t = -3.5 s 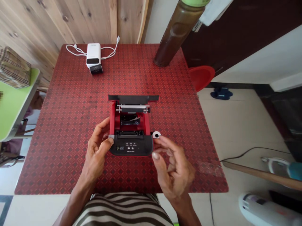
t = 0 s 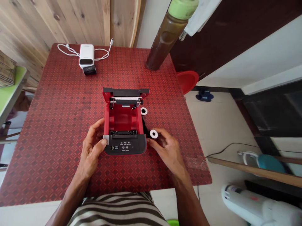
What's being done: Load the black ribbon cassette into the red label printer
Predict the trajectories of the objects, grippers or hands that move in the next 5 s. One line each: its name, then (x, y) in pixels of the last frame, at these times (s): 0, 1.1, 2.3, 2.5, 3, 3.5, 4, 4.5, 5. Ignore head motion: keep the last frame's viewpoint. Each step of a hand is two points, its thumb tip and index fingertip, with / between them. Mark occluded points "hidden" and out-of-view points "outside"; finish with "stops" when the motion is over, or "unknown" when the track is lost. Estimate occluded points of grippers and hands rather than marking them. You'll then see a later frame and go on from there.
black ribbon roll with white core: (153, 134) (139, 135) (130, 130) (128, 130) (124, 127) (123, 124) (122, 122) stops
left hand: (104, 137)/(103, 120) (108, 137)/(107, 122) (107, 137)/(107, 123) (108, 137)/(107, 123) (108, 136)/(107, 122) (108, 136)/(107, 122) (107, 137)/(107, 122) (101, 127)/(103, 116) (105, 85)/(113, 90)
right hand: (147, 137)/(149, 133) (150, 129)/(125, 127) (132, 138)/(134, 130) (129, 134)/(128, 130) (126, 127)/(119, 125) (128, 124)/(122, 124) (127, 122)/(122, 122) (123, 139)/(120, 138) (128, 137)/(123, 141)

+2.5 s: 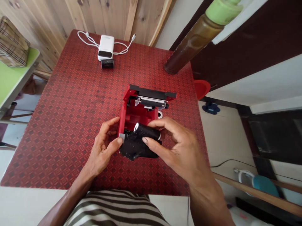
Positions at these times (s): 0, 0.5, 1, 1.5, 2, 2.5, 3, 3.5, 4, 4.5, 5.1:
black ribbon roll with white core: (147, 132) (138, 127) (135, 123) (134, 122) (139, 122) (140, 122) hidden hidden hidden hidden (137, 124)
left hand: (123, 135)/(121, 120) (124, 135)/(121, 120) (123, 135)/(121, 120) (123, 135)/(121, 119) (118, 124)/(118, 113) (131, 81)/(135, 87) (126, 125)/(121, 107) (127, 124)/(121, 109) (127, 125)/(122, 107) (121, 135)/(119, 118) (122, 134)/(119, 117)
right hand: (146, 136)/(146, 131) (139, 127)/(133, 124) (141, 125)/(135, 123) (140, 123)/(134, 121) (139, 140)/(135, 138) (146, 139)/(140, 142) (148, 141)/(142, 141) (150, 142)/(143, 140) (158, 144)/(154, 133) (166, 151)/(159, 139) (165, 152)/(158, 140)

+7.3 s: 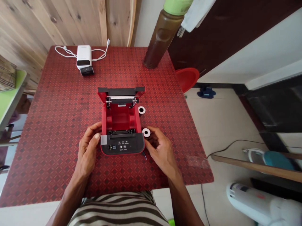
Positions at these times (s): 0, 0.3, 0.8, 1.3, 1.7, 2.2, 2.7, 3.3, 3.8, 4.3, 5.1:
black ribbon roll with white core: (142, 111) (142, 111) (143, 111) (172, 123) (125, 127) (118, 122) (119, 122) stops
left hand: (98, 133)/(102, 124) (98, 132)/(103, 124) (98, 132)/(103, 124) (100, 132)/(103, 125) (102, 133)/(105, 126) (101, 133)/(105, 126) (101, 133)/(105, 126) (102, 132)/(106, 126) (102, 132)/(105, 126) (103, 132)/(105, 126) (114, 138)/(114, 131)
right hand: (143, 138)/(143, 130) (157, 135)/(154, 123) (139, 115)/(140, 110) (175, 127)/(161, 122) (124, 135)/(127, 126) (122, 124)/(119, 125) (122, 120)/(119, 122) (123, 134)/(119, 137) (126, 129)/(130, 139) (125, 131)/(125, 144) (134, 124)/(130, 132)

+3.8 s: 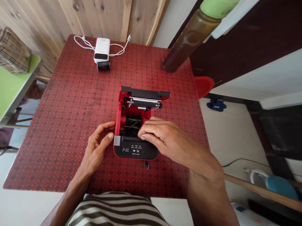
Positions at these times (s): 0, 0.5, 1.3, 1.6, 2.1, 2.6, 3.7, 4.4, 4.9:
left hand: (114, 131)/(115, 125) (115, 131)/(116, 125) (127, 140)/(127, 132) (131, 141)/(127, 132) (131, 141)/(129, 130) (125, 131)/(133, 131) (127, 121)/(132, 104) (126, 127)/(117, 102) (127, 126)/(120, 108)
right hand: (139, 131)/(142, 143) (138, 134)/(137, 147) (149, 128)/(144, 136) (141, 130)/(137, 136) (138, 130)/(138, 140) (150, 133)/(136, 131) (143, 149)/(134, 142) (145, 145)/(137, 139) (144, 145)/(144, 130)

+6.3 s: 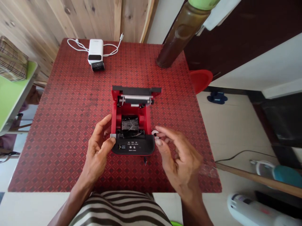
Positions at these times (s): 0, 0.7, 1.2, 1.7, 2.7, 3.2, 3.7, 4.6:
black ribbon roll with white core: (130, 122) (127, 122) (128, 120) (166, 117) (151, 113) (152, 111) stops
black ribbon roll with white core: (155, 133) (155, 133) (155, 133) (155, 133) (155, 133) (155, 133) (157, 135) (128, 126)
right hand: (156, 139)/(153, 128) (128, 120)/(124, 121) (130, 119)/(127, 121) (162, 120)/(163, 114) (146, 116)/(148, 112) (154, 121)/(152, 109) (153, 139)/(150, 133) (137, 127)/(131, 124)

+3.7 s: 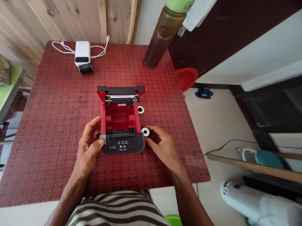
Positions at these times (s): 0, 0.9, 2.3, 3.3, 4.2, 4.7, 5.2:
black ribbon roll with white core: (145, 132) (116, 125) (111, 122) hidden hidden hidden hidden
left hand: (103, 137)/(100, 117) (105, 137)/(103, 119) (105, 138)/(102, 120) (106, 110)/(103, 97) (110, 126)/(106, 108) (105, 134)/(103, 118) (106, 135)/(103, 120)
right hand: (144, 137)/(141, 131) (126, 126)/(120, 124) (124, 134)/(119, 137) (134, 143)/(123, 141) (135, 141)/(133, 124) (143, 146)/(145, 130) (142, 149)/(146, 131)

